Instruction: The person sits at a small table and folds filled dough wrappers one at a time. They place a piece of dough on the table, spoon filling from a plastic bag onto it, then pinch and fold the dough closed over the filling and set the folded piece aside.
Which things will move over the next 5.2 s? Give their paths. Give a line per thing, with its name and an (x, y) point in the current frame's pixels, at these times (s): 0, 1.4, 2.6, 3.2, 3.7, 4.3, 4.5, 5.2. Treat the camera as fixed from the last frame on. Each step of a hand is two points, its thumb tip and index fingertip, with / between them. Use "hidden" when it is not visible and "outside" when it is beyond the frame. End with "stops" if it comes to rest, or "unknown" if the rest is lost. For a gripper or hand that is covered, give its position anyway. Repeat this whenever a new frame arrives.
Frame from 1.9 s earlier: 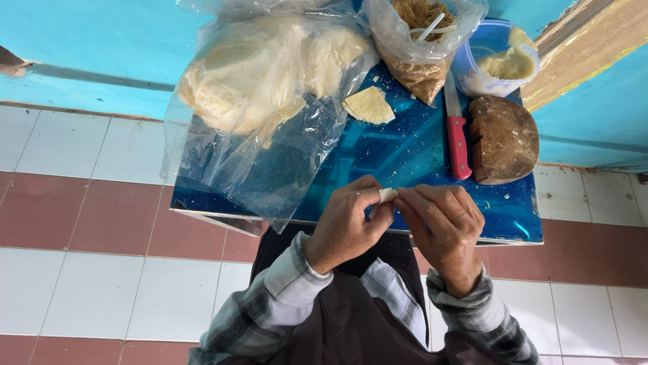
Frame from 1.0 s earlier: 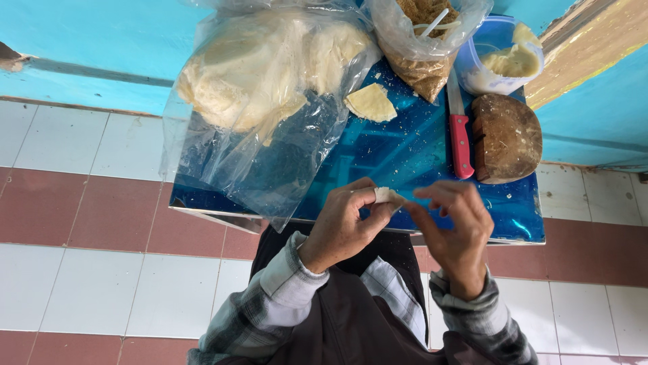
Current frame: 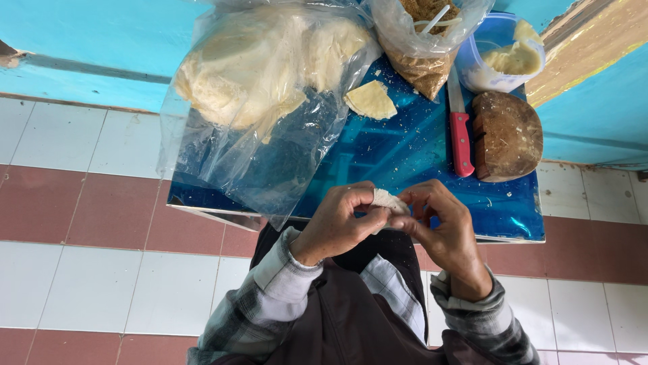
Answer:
thin triangular dough wrapper: (389, 202) (388, 179) stops
small white plastic spoon: (434, 21) (434, 21) (434, 21) (434, 21) (434, 21) (434, 21) (426, 16) (457, 14)
left hand: (386, 212)/(390, 212) (371, 211)/(371, 196) stops
right hand: (401, 216)/(404, 204) (486, 120)/(502, 97) (385, 199)/(389, 160) (377, 208)/(385, 165) (398, 198)/(402, 161) (451, 26)/(451, 8) (435, 26)/(431, 13) (495, 3)/(484, 9)

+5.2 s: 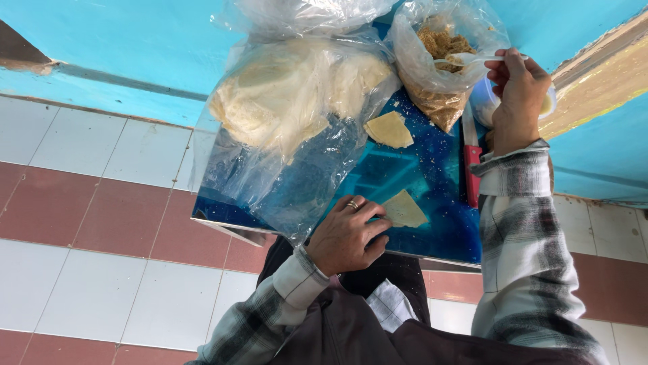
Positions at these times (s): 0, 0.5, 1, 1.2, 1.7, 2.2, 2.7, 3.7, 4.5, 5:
small white plastic spoon: (478, 59) (455, 167) (424, 219) (422, 220) (438, 55) (485, 44) (484, 56) (491, 62) (470, 125) (431, 215)
left hand: (384, 240)/(387, 228) (381, 229)/(384, 220) (381, 210)/(374, 210) stops
right hand: (513, 50)/(501, 54) (488, 157)/(477, 157) (437, 221)/(436, 216) (439, 227)/(437, 223) (448, 42)/(445, 39) (504, 40)/(493, 41) (511, 58)/(501, 59) (516, 58)/(503, 61) (504, 124)/(494, 123) (450, 216)/(443, 211)

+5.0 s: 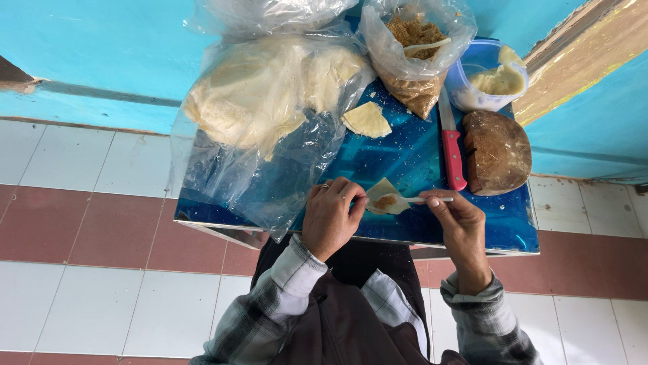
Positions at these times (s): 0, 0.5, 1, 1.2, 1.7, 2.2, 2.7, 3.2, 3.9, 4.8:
small white plastic spoon: (414, 200) (412, 201) (423, 183) (464, 90) (430, 46) stops
left hand: (366, 199)/(358, 199) (365, 200)/(358, 200) (366, 200)/(358, 200) (367, 201)/(360, 200) (371, 196)/(364, 197) (370, 202)/(369, 194) (379, 204)/(379, 195) (373, 210)/(379, 204) (381, 192)/(374, 184) (381, 195)/(379, 192)
right hand: (432, 199)/(426, 195) (430, 202)/(425, 199) (450, 177)/(440, 174) (492, 91)/(486, 89) (416, 160)/(424, 156) (403, 205)/(414, 198) (396, 205)/(408, 197) (387, 219)/(389, 203) (387, 211)/(389, 203) (388, 189)/(396, 184)

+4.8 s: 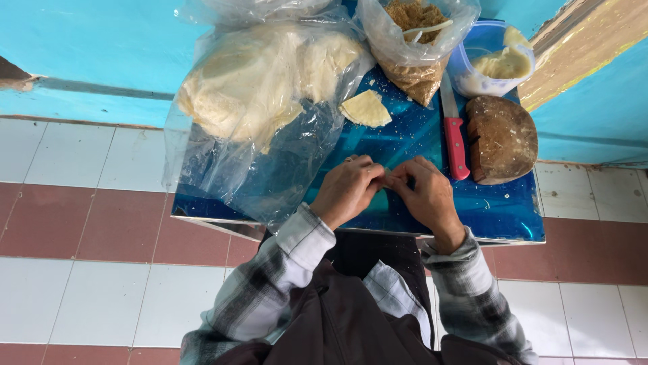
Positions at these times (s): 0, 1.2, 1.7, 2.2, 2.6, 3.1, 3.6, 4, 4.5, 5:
thin triangular dough wrapper: (386, 180) (388, 171) (389, 130) hidden hidden hidden hidden hidden hidden hidden
thin triangular dough wrapper: hidden hidden hidden hidden (366, 106) (370, 104) (369, 104) (368, 104) (370, 102) (410, 79)
left hand: (380, 185)/(379, 182) (384, 165)/(384, 164) (347, 130)/(354, 123) (346, 129)/(352, 124) (343, 133)/(346, 118) (357, 137)/(361, 111) (365, 136)/(362, 114) (369, 139)/(364, 121) (363, 137)/(359, 114) (363, 138)/(360, 114)
right hand: (388, 179)/(396, 173) (395, 177)/(395, 165) (395, 128)/(396, 115) outside (370, 110)/(376, 103) (374, 110)/(376, 103) (375, 104)/(377, 99) (375, 95)/(376, 95) (376, 94)/(379, 88) (423, 63)/(423, 68)

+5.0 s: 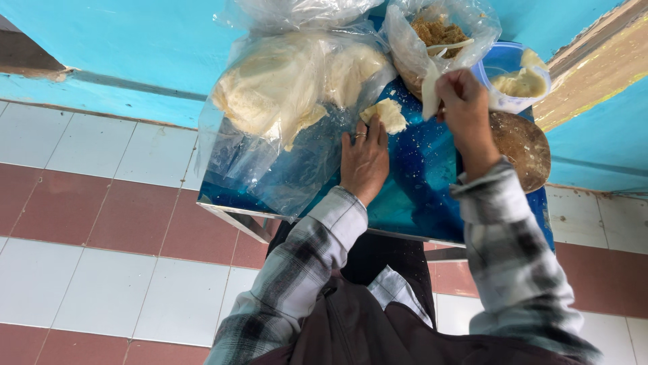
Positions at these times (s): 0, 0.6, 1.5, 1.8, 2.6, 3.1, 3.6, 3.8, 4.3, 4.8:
thin triangular dough wrapper: (429, 93) (394, 193) (400, 196) stops
small white plastic spoon: (455, 46) (455, 46) (455, 46) (440, 48) (439, 39) (464, 37) (472, 38) (471, 39) (439, 51) (461, 42)
left hand: (380, 147)/(379, 124) (370, 183)/(381, 173) (373, 216)/(382, 203) (373, 218)/(382, 203) (377, 218)/(384, 203) (376, 217)/(382, 204) (374, 216)/(382, 204) stops
right hand: (443, 79)/(443, 83) (397, 219)/(392, 205) (498, 47)/(498, 38) (444, 26)/(443, 31) (463, 45)/(460, 43) (487, 32)/(480, 30) (493, 37)/(490, 34) (492, 41)/(487, 38) (449, 48)/(445, 49) (479, 38)/(479, 38)

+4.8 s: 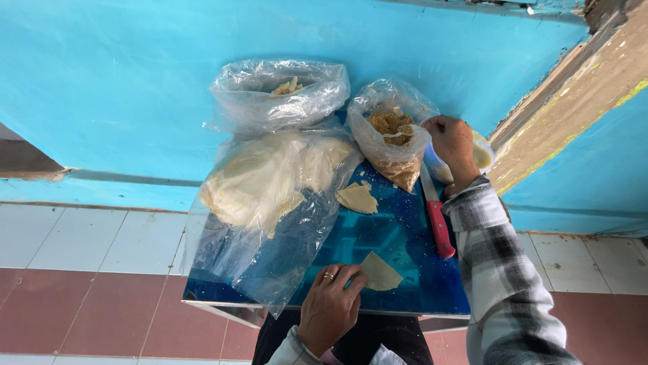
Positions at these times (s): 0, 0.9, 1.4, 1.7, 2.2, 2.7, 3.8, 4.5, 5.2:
small white plastic spoon: (413, 129) (395, 261) (393, 267) (393, 268) (395, 270) (403, 126) (396, 131) stops
left hand: (357, 293)/(365, 278) (355, 279)/(361, 271) (361, 278)/(362, 270) (363, 277)/(363, 269) (366, 278)/(364, 267) (354, 266)/(349, 260) (361, 265)/(356, 262) stops
right hand: (428, 123)/(428, 123) (408, 260)/(404, 255) (407, 270)/(401, 262) (409, 272)/(401, 264) (413, 273)/(405, 266) (425, 121)/(416, 115) (466, 168)/(478, 146) (412, 245)/(390, 235) (441, 190)/(430, 179)

